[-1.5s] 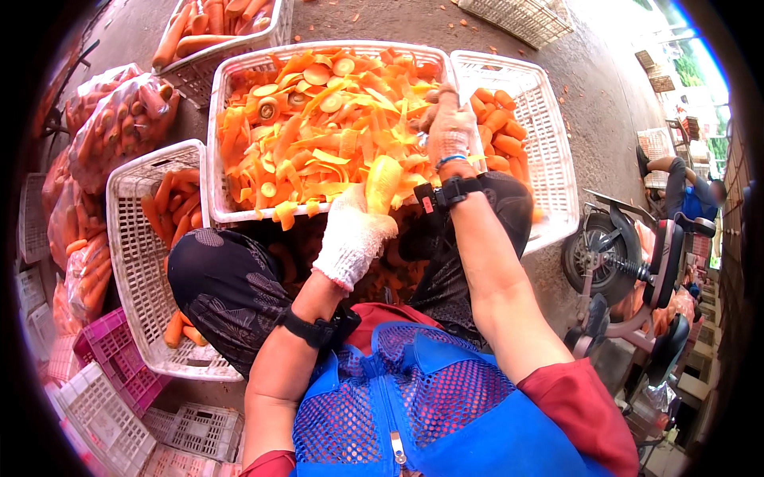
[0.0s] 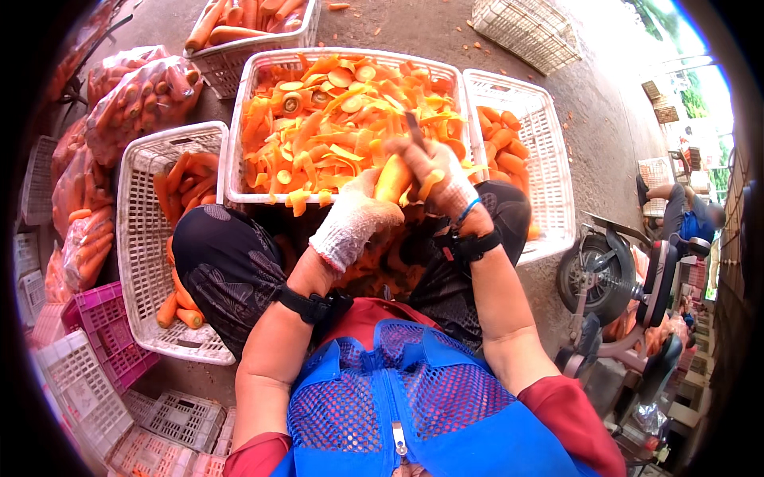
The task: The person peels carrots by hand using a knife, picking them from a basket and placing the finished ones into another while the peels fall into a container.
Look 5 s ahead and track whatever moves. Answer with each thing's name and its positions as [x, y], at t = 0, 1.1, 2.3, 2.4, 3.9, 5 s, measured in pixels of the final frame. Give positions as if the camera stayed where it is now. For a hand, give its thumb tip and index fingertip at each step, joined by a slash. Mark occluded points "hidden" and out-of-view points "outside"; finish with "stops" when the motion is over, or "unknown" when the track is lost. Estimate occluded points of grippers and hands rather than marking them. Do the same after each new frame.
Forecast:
peeling knife: [417, 137] [419, 143] [433, 128] [430, 132] [429, 125] [471, 112]
partly peeled carrot: [390, 187] [373, 194] [391, 184] [389, 184] [385, 191] [395, 184]
left hand: [402, 209]/[397, 177] [404, 219]/[400, 195] [404, 205]/[399, 193] [403, 205]/[398, 194] [400, 213]/[382, 197] [406, 214]/[398, 198]
right hand: [400, 149]/[394, 161] [412, 111]/[379, 129] [443, 101]/[412, 108] [440, 102]/[411, 110] [431, 90]/[406, 105] [473, 87]/[449, 97]

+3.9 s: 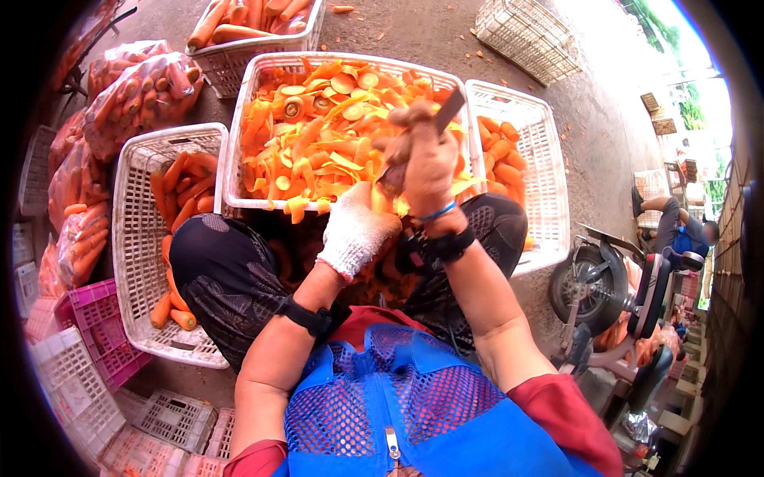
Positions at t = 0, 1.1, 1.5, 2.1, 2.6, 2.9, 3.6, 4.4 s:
peeling knife: [427, 137] [469, 124] [454, 115] [447, 158] [456, 140] [466, 122] [441, 204] [519, 234]
partly peeled carrot: [381, 202] [391, 195] [392, 194] [389, 190] [388, 195] [395, 196] [422, 184] [524, 217]
left hand: [395, 223]/[378, 207] [402, 226]/[394, 208] [398, 228]/[384, 203] [411, 218]/[396, 201] [402, 225]/[380, 199] [409, 228]/[399, 195] [419, 236]/[431, 209] [513, 244]/[510, 223]
right hand: [431, 102]/[405, 116] [472, 99]/[448, 108] [458, 92]/[434, 102] [461, 124]/[424, 130] [471, 112]/[437, 119] [481, 109]/[457, 109] [445, 212]/[451, 205] [513, 237]/[510, 223]

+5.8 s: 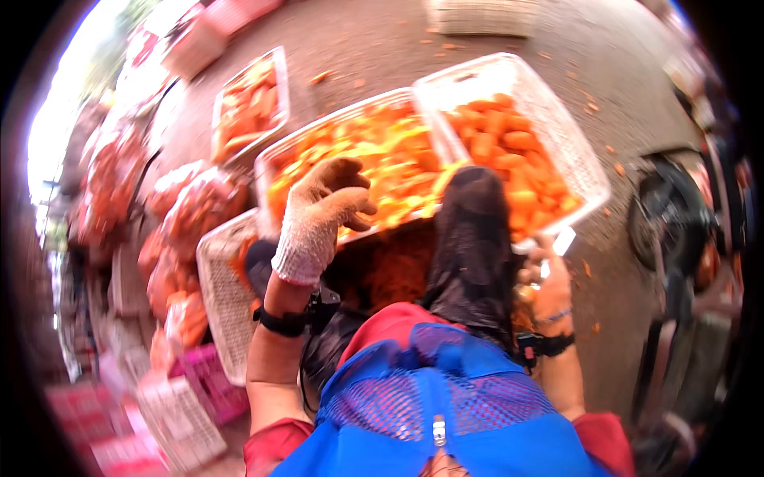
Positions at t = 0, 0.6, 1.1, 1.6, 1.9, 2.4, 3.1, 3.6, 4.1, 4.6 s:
peeling knife: [550, 260] [461, 265] [480, 267] [473, 269] [464, 282] [460, 294] [393, 245] [367, 216] [371, 223] [365, 224]
large thick carrot: hidden [258, 323] [271, 318] [266, 317] [278, 315] [271, 316] [228, 253] [335, 240] stops
left hand: [358, 191]/[356, 169] [254, 341]/[258, 344] [286, 326]/[279, 327] [277, 323]/[277, 327] [299, 324]/[300, 325] [282, 317]/[284, 318] [246, 274]/[253, 244] [357, 264]/[350, 241] [357, 280]/[364, 250] [355, 270]/[352, 236]
right hand: [544, 238]/[536, 242] [444, 262]/[443, 272] [461, 248]/[462, 255] [453, 253]/[459, 260] [444, 261]/[452, 265] [446, 298]/[448, 289] [387, 255]/[384, 248] [364, 213]/[356, 201] [368, 218]/[352, 208] [385, 218]/[366, 205]

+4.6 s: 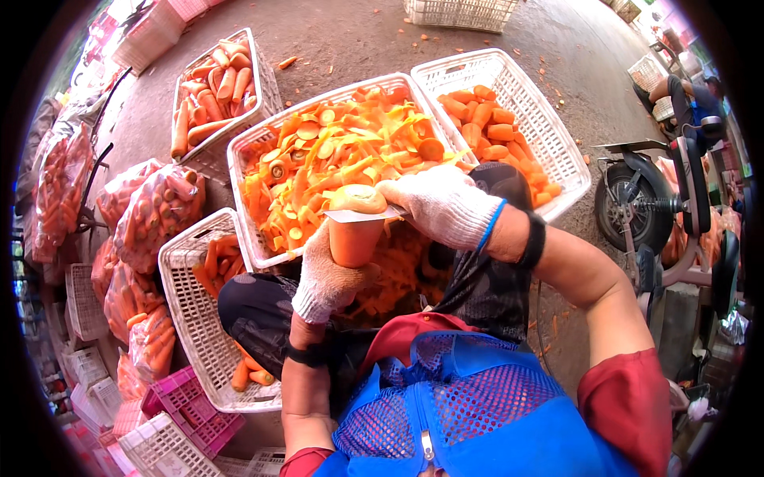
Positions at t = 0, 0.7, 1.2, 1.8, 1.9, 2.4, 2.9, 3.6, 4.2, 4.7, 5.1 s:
peeling knife: [382, 215] [383, 217] [362, 211] [366, 181] [389, 151] [381, 205] [396, 167] [421, 167] [391, 177] [402, 114] [365, 161]
large thick carrot: [355, 238] [353, 246] [342, 238] [356, 236] [351, 240] [353, 246] [372, 263] [392, 257] [381, 261] [362, 240] [370, 246]
left hand: [378, 267]/[368, 229] [369, 282]/[363, 239] [366, 269]/[353, 229] [378, 274]/[367, 243] [376, 262]/[367, 240] [372, 264]/[365, 238] [389, 285]/[389, 257] [403, 264]/[403, 236] [401, 255]/[399, 227] [379, 246]/[375, 228] [389, 235]/[380, 220]
right hand: [405, 207]/[382, 193] [374, 213]/[366, 202] [368, 208]/[369, 206] [365, 178]/[373, 183] [379, 163]/[383, 165] [386, 194]/[388, 193] [398, 170]/[397, 166] [396, 158]/[385, 161] [381, 162]/[359, 193] [390, 101]/[378, 118] [349, 145]/[337, 172]

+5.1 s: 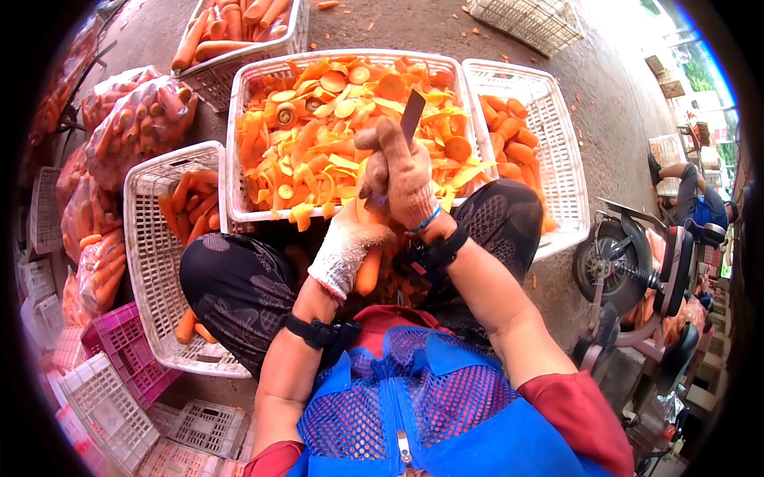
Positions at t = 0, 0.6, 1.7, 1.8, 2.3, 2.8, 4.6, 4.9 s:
peeling knife: [400, 141] [438, 143] [420, 166] [428, 166] [436, 144] [452, 112] [417, 161] [446, 113]
large thick carrot: [371, 233] [378, 225] [392, 225] [386, 218] [382, 220] [387, 222] [383, 230] [391, 224]
left hand: [396, 227]/[389, 207] [401, 237]/[387, 208] [406, 231]/[400, 208] [403, 233]/[402, 210] [395, 235]/[392, 214] [401, 247]/[397, 216] [403, 248]/[394, 215] [402, 257]/[393, 221]
right hand: [390, 117]/[362, 141] [444, 113]/[419, 114] [426, 137]/[395, 154] [432, 138]/[399, 158] [439, 116]/[410, 135] [444, 89]/[428, 106] [413, 135]/[392, 159] [435, 93]/[420, 111]

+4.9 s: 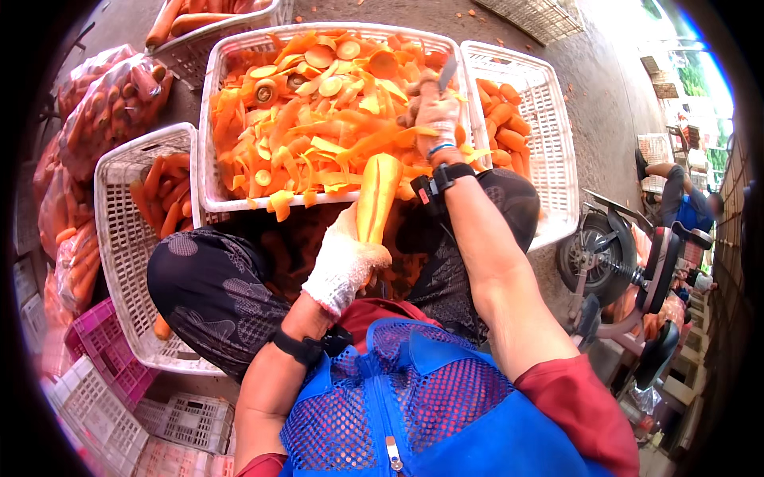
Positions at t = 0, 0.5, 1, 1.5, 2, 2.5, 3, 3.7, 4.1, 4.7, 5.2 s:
peeling knife: [437, 93] [403, 103] [418, 119] [463, 115] [434, 100] [430, 145] [435, 99] [461, 104] [450, 133] [416, 151] [410, 155]
large thick carrot: [374, 212] [373, 208] [370, 214] [368, 216] [379, 211] [376, 220] [379, 216] [379, 219] [368, 222] [367, 224] [363, 231]
left hand: [386, 249]/[376, 209] [388, 243]/[382, 219] [384, 253]/[377, 233] [366, 249]/[352, 227] [370, 244]/[353, 224] [395, 241]/[386, 226] [388, 250]/[372, 235] [385, 252]/[368, 237] [377, 235]/[379, 233] [380, 239]/[372, 229] [373, 234]/[370, 238]
right hand: [427, 71]/[408, 90] [399, 84]/[383, 105] [424, 88]/[396, 107] [462, 91]/[435, 102] [422, 85]/[405, 105] [438, 116]/[411, 129] [426, 85]/[410, 101] [442, 86]/[429, 99] [467, 107]/[437, 103] [426, 121]/[406, 116] [420, 124]/[394, 120]

